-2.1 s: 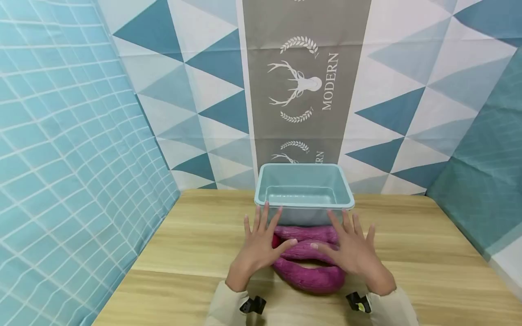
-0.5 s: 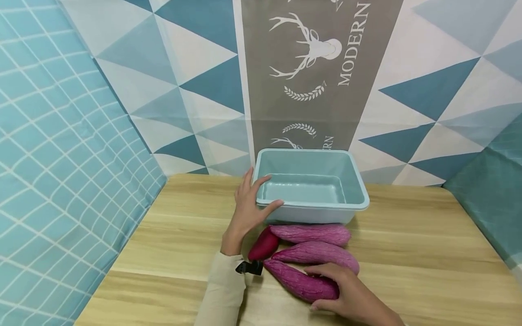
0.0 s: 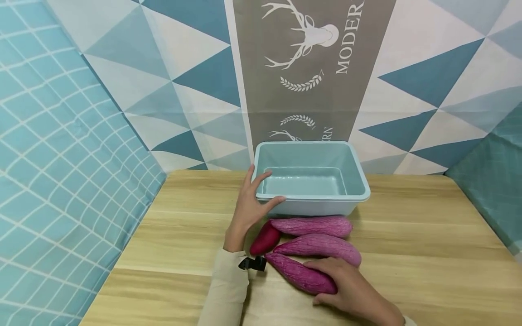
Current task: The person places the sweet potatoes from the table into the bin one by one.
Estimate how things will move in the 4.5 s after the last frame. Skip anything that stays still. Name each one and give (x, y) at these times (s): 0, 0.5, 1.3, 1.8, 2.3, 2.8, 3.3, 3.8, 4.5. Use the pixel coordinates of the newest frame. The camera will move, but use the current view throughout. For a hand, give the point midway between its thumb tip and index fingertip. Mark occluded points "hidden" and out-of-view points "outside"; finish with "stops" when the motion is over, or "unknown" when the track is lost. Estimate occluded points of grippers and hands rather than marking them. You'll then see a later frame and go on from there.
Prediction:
long dark purple sweet potato: (303, 276) (304, 278) (304, 263) (305, 244) (312, 231) (308, 204) (305, 182) (296, 175) (300, 192)
right hand: (303, 285) (301, 286) (303, 272) (306, 254) (314, 240) (312, 212) (305, 190) (295, 180) (302, 192)

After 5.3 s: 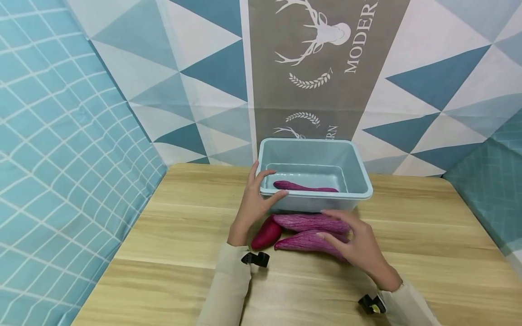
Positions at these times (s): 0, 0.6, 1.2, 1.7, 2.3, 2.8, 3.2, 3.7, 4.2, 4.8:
long streaked purple sweet potato: (316, 241) (314, 240) (315, 243) (313, 243) (312, 235) (310, 231) (307, 226) (307, 215) (306, 206) (307, 191)
right hand: (318, 226) (322, 240) (322, 247) (320, 246) (323, 237) (323, 233) (321, 228) (321, 217) (320, 207) (320, 193)

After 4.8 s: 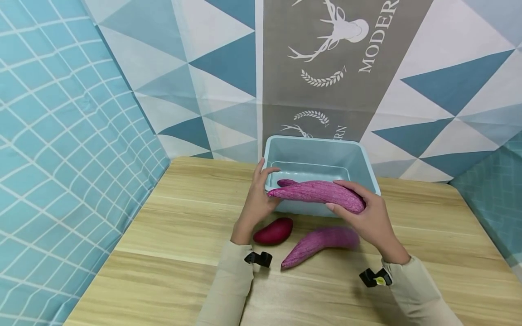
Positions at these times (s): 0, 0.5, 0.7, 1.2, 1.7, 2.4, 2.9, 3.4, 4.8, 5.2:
long streaked purple sweet potato: (318, 192) (316, 177) (316, 169) (311, 176) stops
long curved light purple sweet potato: (318, 241) (318, 241) (318, 241) (318, 241) (318, 241) (318, 241) (318, 241) (318, 241) (334, 235) (336, 236)
right hand: (329, 195) (326, 178) (325, 169) (325, 157) (325, 164) (333, 189) (335, 210) (334, 227) (332, 236) (337, 234)

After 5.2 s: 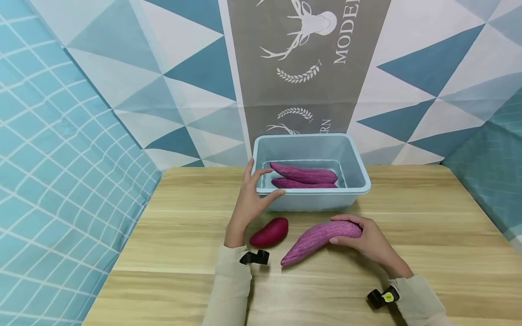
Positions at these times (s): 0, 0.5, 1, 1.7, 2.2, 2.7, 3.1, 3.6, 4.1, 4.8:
long curved light purple sweet potato: (319, 235) (320, 230) (320, 219) (323, 197) (316, 175) (313, 168) (312, 181) (320, 186) stops
right hand: (329, 230) (330, 225) (333, 216) (338, 196) (331, 173) (325, 164) (324, 162) (327, 164) (327, 170) (313, 200)

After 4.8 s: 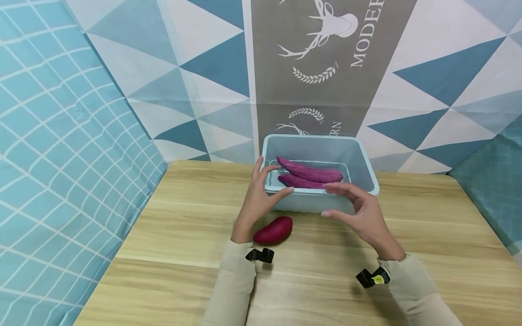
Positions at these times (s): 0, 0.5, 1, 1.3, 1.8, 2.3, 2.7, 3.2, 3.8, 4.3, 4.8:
small red sweet potato: (274, 231) (274, 231) (274, 231) (274, 231) (273, 231) (275, 230) (279, 227) (282, 228) (286, 230) (288, 222) (296, 200)
right hand: (323, 200) (295, 221) (276, 222) (273, 223) (269, 231) (270, 232) (274, 228) (279, 230) (283, 232) (285, 223) (294, 200)

